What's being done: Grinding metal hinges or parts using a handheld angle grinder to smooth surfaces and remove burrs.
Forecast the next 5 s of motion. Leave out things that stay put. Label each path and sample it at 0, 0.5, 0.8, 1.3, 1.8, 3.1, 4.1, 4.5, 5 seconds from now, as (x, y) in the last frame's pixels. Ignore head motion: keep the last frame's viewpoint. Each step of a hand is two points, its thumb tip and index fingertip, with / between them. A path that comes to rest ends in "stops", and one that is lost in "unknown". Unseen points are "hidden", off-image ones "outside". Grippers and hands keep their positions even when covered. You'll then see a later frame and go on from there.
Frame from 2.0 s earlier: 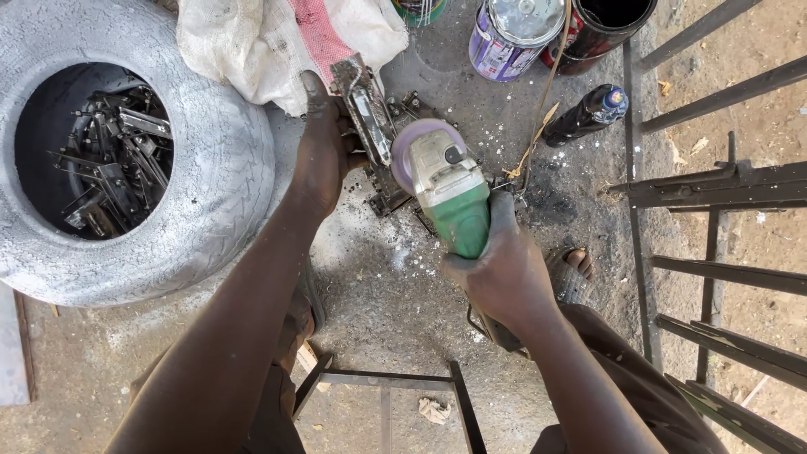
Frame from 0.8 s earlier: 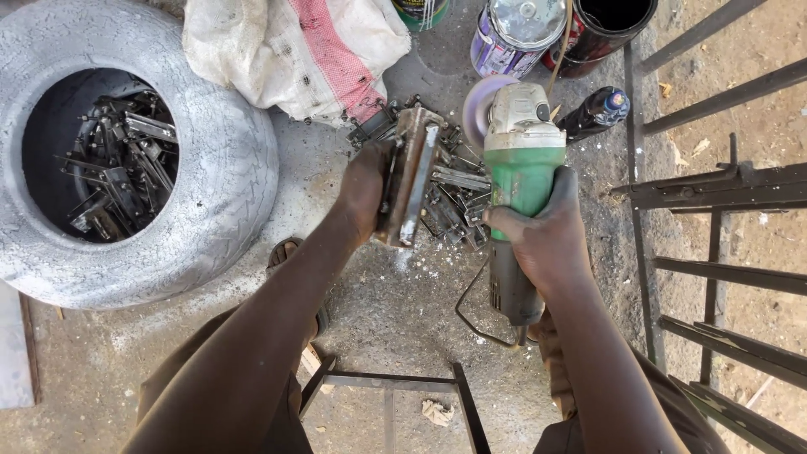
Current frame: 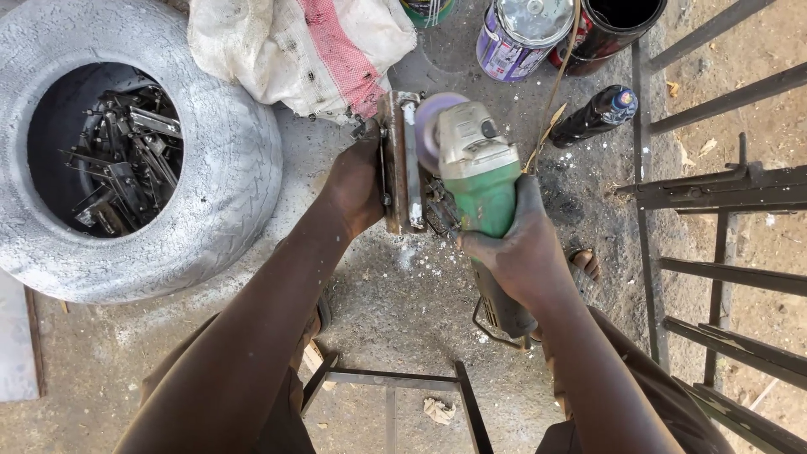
green angle grinder: (484, 193) (483, 204) (484, 199) (472, 221) (470, 231) (462, 224) (475, 201) (542, 176) (659, 223)
welded metal hinge: (403, 163) (403, 161) (400, 159) (352, 124) (346, 116) (369, 159) (277, 134) (149, 188) (149, 188)
left hand: (381, 134)/(412, 138) (381, 134)/(410, 150) (374, 124)/(406, 139) (319, 97)/(352, 88) (316, 93)/(341, 94) (359, 109)/(380, 120) (247, 118)/(252, 120) (247, 88)/(256, 84) (453, 204)/(452, 208)
right hand: (456, 242)/(493, 193) (463, 257)/(490, 204) (467, 254)/(491, 200) (462, 271)/(478, 211) (461, 286)/(474, 228) (446, 286)/(466, 213) (442, 245)/(478, 197) (505, 219)/(545, 165) (611, 252)/(649, 225)

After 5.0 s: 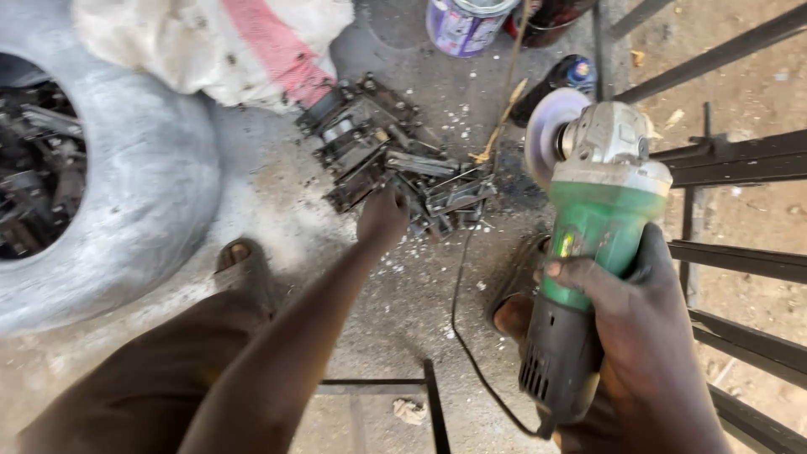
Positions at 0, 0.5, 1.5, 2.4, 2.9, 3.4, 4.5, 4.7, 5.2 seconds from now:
green angle grinder: (600, 224) (613, 225) (431, 187) (402, 184) (378, 216) (373, 234) (363, 259) (370, 249) (380, 234)
welded metal hinge: (459, 195) (466, 206) (84, 136) (208, 147) (202, 159) (269, 176) (270, 182) (264, 175) (274, 181)
left hand: (401, 201)/(401, 206) (448, 210)/(442, 211) (117, 142)/(152, 94) (230, 119)/(235, 111) (134, 101)/(196, 114) (232, 112)/(285, 137) (234, 118)/(272, 147) (222, 108)/(268, 143) (235, 111)/(275, 138)
right hand: (548, 263)/(591, 226) (566, 265)/(596, 224) (364, 237)/(431, 190) (356, 228)/(403, 200) (341, 278)/(375, 218) (337, 299)/(366, 234) (322, 310)/(356, 250) (326, 300)/(366, 231) (335, 292)/(367, 236)

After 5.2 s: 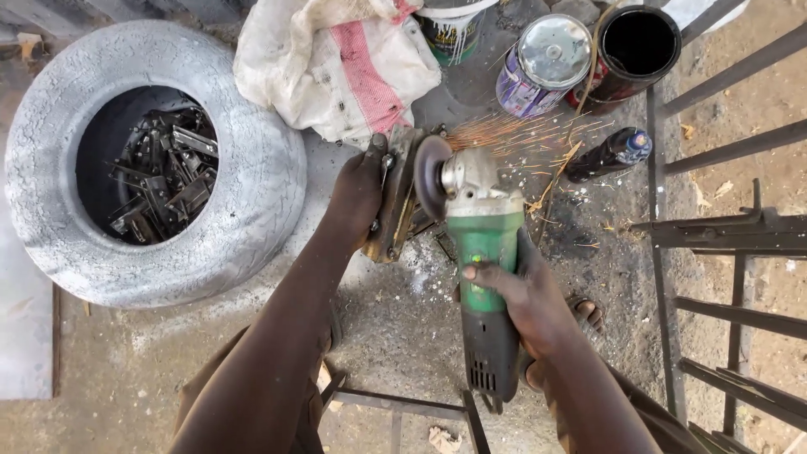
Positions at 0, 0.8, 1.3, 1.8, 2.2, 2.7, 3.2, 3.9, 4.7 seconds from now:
green angle grinder: (485, 242) (483, 254) (468, 261) (479, 244) (462, 261) (468, 253) (469, 259) (471, 267) (469, 256)
left hand: (378, 139)/(391, 163) (386, 163)/(401, 180) (380, 151)/(401, 171) (383, 153)/(406, 171) (376, 147)/(398, 166) (359, 176)/(375, 188) (358, 181)/(374, 194) (357, 189)/(373, 201) (350, 200)/(365, 211)
right hand: (452, 278)/(468, 245) (452, 294)/(474, 250) (437, 299)/(457, 258) (448, 286)/(478, 227) (443, 306)/(463, 246) (444, 301)/(469, 239) (450, 304)/(469, 238) (454, 314)/(469, 246) (451, 303)/(474, 240)

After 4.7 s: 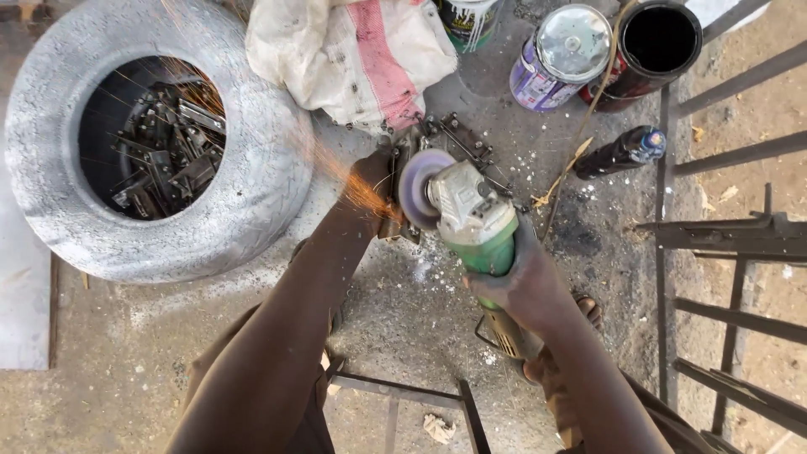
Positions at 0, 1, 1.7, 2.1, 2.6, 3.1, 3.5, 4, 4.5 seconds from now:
welded metal hinge: (401, 183) (405, 182) (407, 180) (407, 183) (405, 181) (405, 180) (408, 181) (400, 178) (385, 164)
left hand: (363, 184)/(378, 196) (365, 186)/(380, 198) (359, 194)/(374, 206) (367, 192)/(382, 205) (364, 191)/(379, 203) (363, 193)/(378, 206) (363, 190)/(378, 203) (366, 146)/(385, 164) (368, 144)/(371, 163)
right hand: (465, 292)/(491, 230) (475, 288)/(492, 227) (478, 292)/(493, 236) (482, 291)/(496, 228) (473, 285)/(490, 218) (479, 291)/(492, 225) (481, 290)/(498, 227) (481, 289)/(495, 222) (478, 282)/(498, 220)

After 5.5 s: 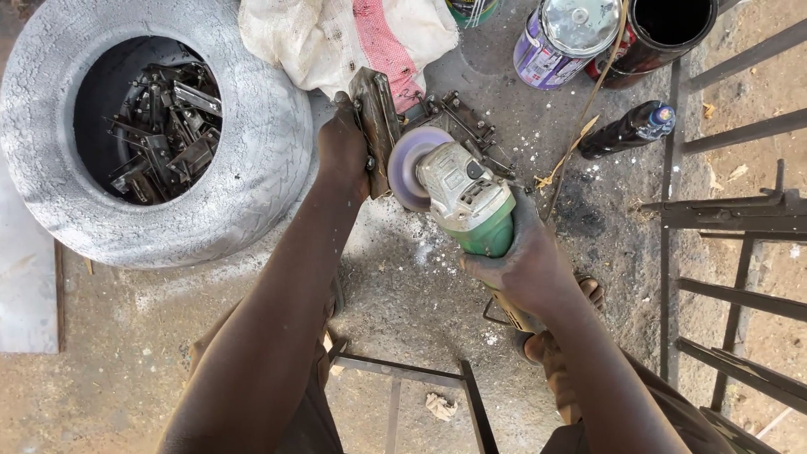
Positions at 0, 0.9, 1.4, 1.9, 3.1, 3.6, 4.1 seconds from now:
green angle grinder: (482, 230) (490, 235) (544, 258) (568, 256) (576, 251) (582, 242) (615, 215)
welded metal hinge: (378, 134) (394, 141) (447, 154) (480, 159) (485, 169) (486, 166) (494, 188)
left hand: (344, 103)/(373, 114) (366, 112)/(391, 123) (427, 123)/(448, 132) (479, 127)/(478, 141) (481, 126)/(498, 147) (483, 119)/(497, 147) (501, 136)/(509, 167)
right hand: (464, 264)/(489, 196) (469, 271)/(496, 197) (512, 292)/(541, 237) (537, 292)/(565, 233) (545, 281)/(573, 230) (546, 275)/(583, 220) (569, 239)/(622, 189)

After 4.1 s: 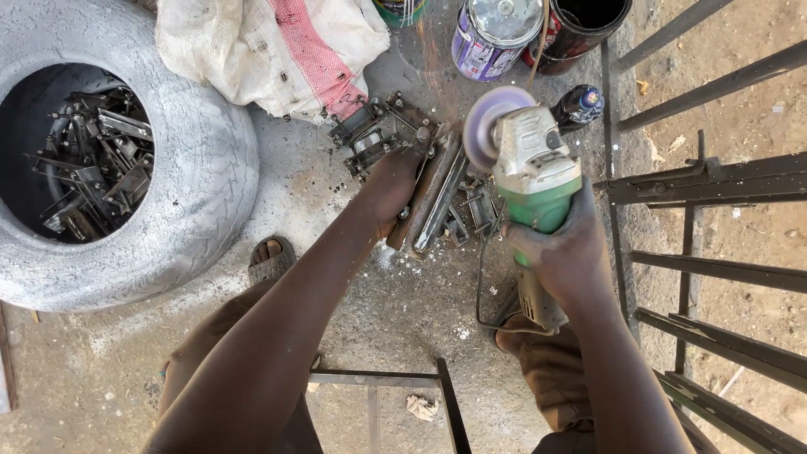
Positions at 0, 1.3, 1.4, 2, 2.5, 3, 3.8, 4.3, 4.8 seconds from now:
green angle grinder: (540, 206) (466, 213) (454, 221) (420, 254) (410, 281) (433, 260) (444, 224) (438, 230) (471, 202)
welded metal hinge: (429, 190) (362, 171) (352, 164) (291, 155) (286, 139) (292, 134) (319, 123) (311, 127) (339, 157)
left hand: (427, 138)/(443, 167) (343, 109)/(368, 137) (327, 106)/(353, 134) (248, 103)/(291, 129) (230, 90)/(290, 110) (237, 87)/(292, 104) (307, 108)/(312, 130) (299, 106)/(308, 129) (315, 126)/(339, 141)
right hand: (499, 235)/(545, 180) (436, 253)/(466, 195) (424, 259)/(450, 200) (401, 299)/(418, 223) (408, 329)/(394, 254) (419, 305)/(427, 236) (424, 261)/(455, 215) (414, 267)/(448, 225) (442, 240)/(483, 200)

